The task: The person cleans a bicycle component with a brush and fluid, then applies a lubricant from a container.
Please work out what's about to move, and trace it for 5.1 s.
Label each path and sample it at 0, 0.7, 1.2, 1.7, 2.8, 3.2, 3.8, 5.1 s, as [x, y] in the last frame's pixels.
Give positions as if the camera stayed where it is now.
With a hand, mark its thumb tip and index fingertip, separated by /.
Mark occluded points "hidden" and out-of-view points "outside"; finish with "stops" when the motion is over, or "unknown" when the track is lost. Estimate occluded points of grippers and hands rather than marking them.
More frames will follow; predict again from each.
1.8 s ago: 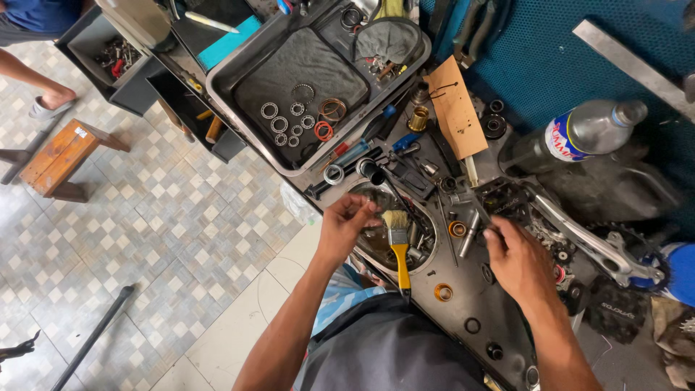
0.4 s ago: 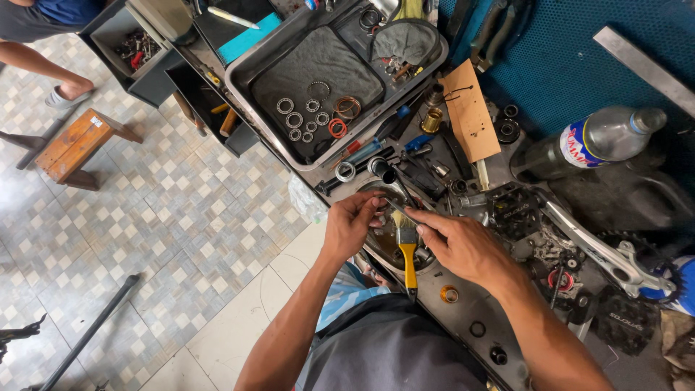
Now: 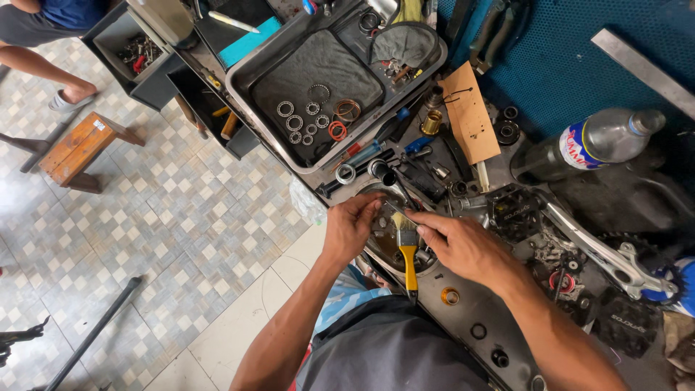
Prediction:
purple-handled scissors: [407, 214] [407, 209] [406, 206] [401, 210] [400, 220] [388, 226] [386, 227] [389, 220]
left hand: [376, 204]/[380, 195] [380, 195]/[386, 188] [380, 194]/[390, 191] [378, 188]/[385, 198] [379, 209]/[376, 195] [375, 207]/[378, 196] [373, 210]/[375, 199] [375, 208]/[383, 209]
right hand: [421, 231]/[410, 213] [410, 238]/[405, 211] [417, 231]/[408, 206] [419, 228]/[409, 209] [424, 237]/[417, 212] [413, 236]/[405, 213] [413, 236]/[406, 216] [407, 232]/[402, 210]

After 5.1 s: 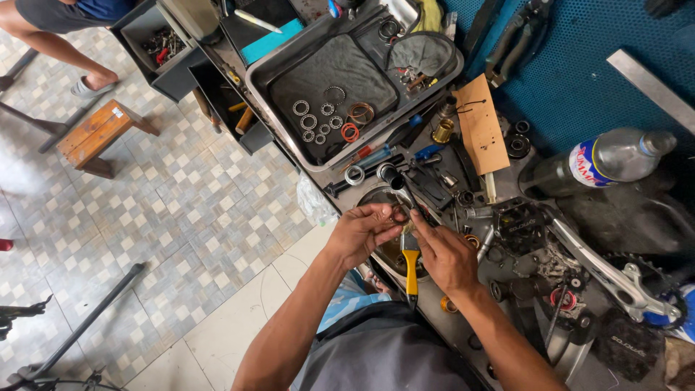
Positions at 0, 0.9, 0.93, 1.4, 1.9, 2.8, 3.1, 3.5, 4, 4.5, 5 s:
yellow-handled paintbrush: [410, 256] [410, 256] [410, 256] [410, 256] [412, 262] [417, 252] [422, 244] [412, 231] [426, 226] stops
purple-handled scissors: [413, 214] [501, 241] [502, 239] [540, 295] stops
small bearing ring: [397, 213] [381, 214] [382, 213] hidden hidden [379, 195] [379, 212] [376, 216] [385, 213] [387, 207] [383, 207]
left hand: [386, 208]/[394, 209] [388, 213]/[383, 211] [388, 212]/[382, 213] [399, 222]/[399, 216] [395, 215]/[395, 202] [383, 202]/[379, 196] [374, 214]/[375, 205] [376, 218]/[378, 211] [383, 214]/[386, 201] stops
right hand: [416, 234]/[413, 211] [498, 258]/[499, 246] [499, 257]/[499, 243] [445, 290]/[427, 263] [434, 279]/[413, 260] [410, 257]/[422, 243] [413, 241]/[419, 239] [404, 223]/[399, 215] [418, 214]/[418, 207] stops

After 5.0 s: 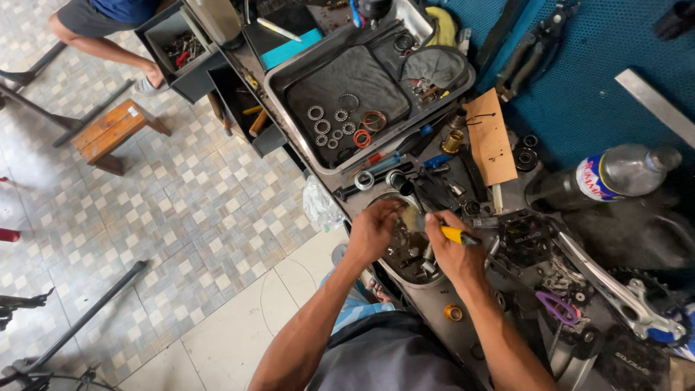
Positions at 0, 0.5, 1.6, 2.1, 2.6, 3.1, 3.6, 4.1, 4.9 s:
yellow-handled paintbrush: [443, 230] [450, 242] [444, 246] [442, 252] [449, 234] [454, 234] [440, 245] [445, 238] [441, 245]
right hand: [429, 217]/[432, 219] [436, 234]/[436, 232] [432, 246]/[431, 229] [431, 253]/[432, 240] [435, 227]/[434, 217] [439, 221]/[438, 220] [429, 244]/[428, 229] [430, 235]/[422, 231] [425, 248]/[426, 230]

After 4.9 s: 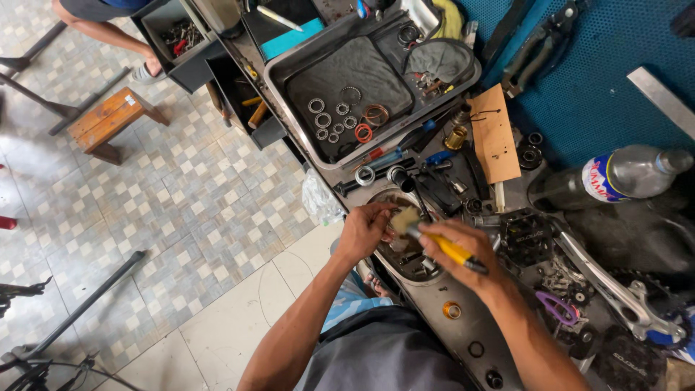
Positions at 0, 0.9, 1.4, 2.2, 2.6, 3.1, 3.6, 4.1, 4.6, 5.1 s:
yellow-handled paintbrush: [439, 241] [432, 240] [438, 243] [448, 248] [452, 252] [449, 252] [445, 251] [427, 257] [430, 236] [442, 229]
small bearing ring: [392, 216] [389, 199] [391, 198] hidden hidden hidden hidden hidden [386, 217] [398, 209]
left hand: [386, 211]/[395, 206] [385, 206]/[391, 196] [386, 210]/[392, 197] [402, 245]/[406, 233] [405, 229]/[407, 217] [401, 229]/[409, 217] [403, 221]/[404, 208] [402, 224]/[398, 202] [386, 217]/[398, 205] [389, 211]/[395, 200]
right hand: [423, 245]/[424, 226] [417, 231]/[415, 225] [422, 234]/[423, 223] [432, 245]/[434, 235] [439, 245]/[438, 231] [434, 243]/[435, 232] [431, 246]/[431, 234] [417, 263]/[422, 238] [418, 231]/[416, 218] [428, 222]/[430, 210]

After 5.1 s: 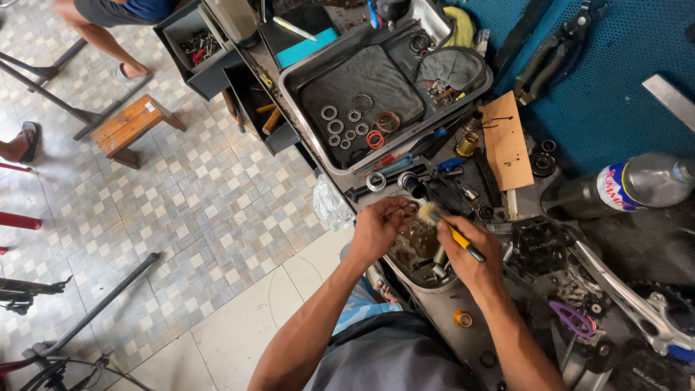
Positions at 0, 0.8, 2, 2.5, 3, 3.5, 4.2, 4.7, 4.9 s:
yellow-handled paintbrush: [453, 232] [455, 242] [452, 236] [459, 238] [444, 248] [460, 231] [464, 229] [441, 258] [457, 241]
right hand: [438, 225]/[441, 213] [442, 231]/[444, 225] [438, 237]/[439, 222] [444, 238]/[444, 224] [436, 249]/[437, 237] [445, 219]/[443, 213] [450, 214]/[450, 217] [431, 259]/[441, 241] [440, 232]/[444, 229]

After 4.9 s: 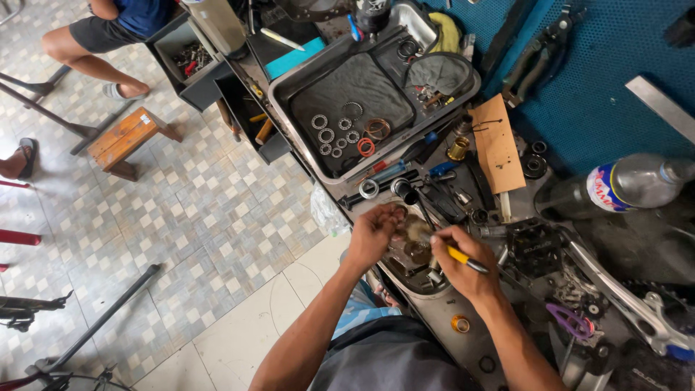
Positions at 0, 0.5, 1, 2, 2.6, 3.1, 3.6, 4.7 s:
yellow-handled paintbrush: [447, 249] [442, 239] [448, 239] [436, 260] [432, 249] [452, 242] [455, 246] [444, 244]
left hand: [395, 219]/[400, 209] [397, 222]/[401, 210] [408, 222]/[400, 224] [413, 227]/[402, 224] [397, 231]/[402, 225] [398, 222]/[404, 208] [395, 220]/[401, 207] [389, 220]/[394, 213]
right hand: [430, 240]/[434, 236] [427, 227]/[429, 218] [438, 237]/[440, 230] [423, 259]/[435, 248] [422, 238]/[419, 224] [437, 229]/[437, 220] [437, 230]/[436, 227] [426, 245]/[427, 226]

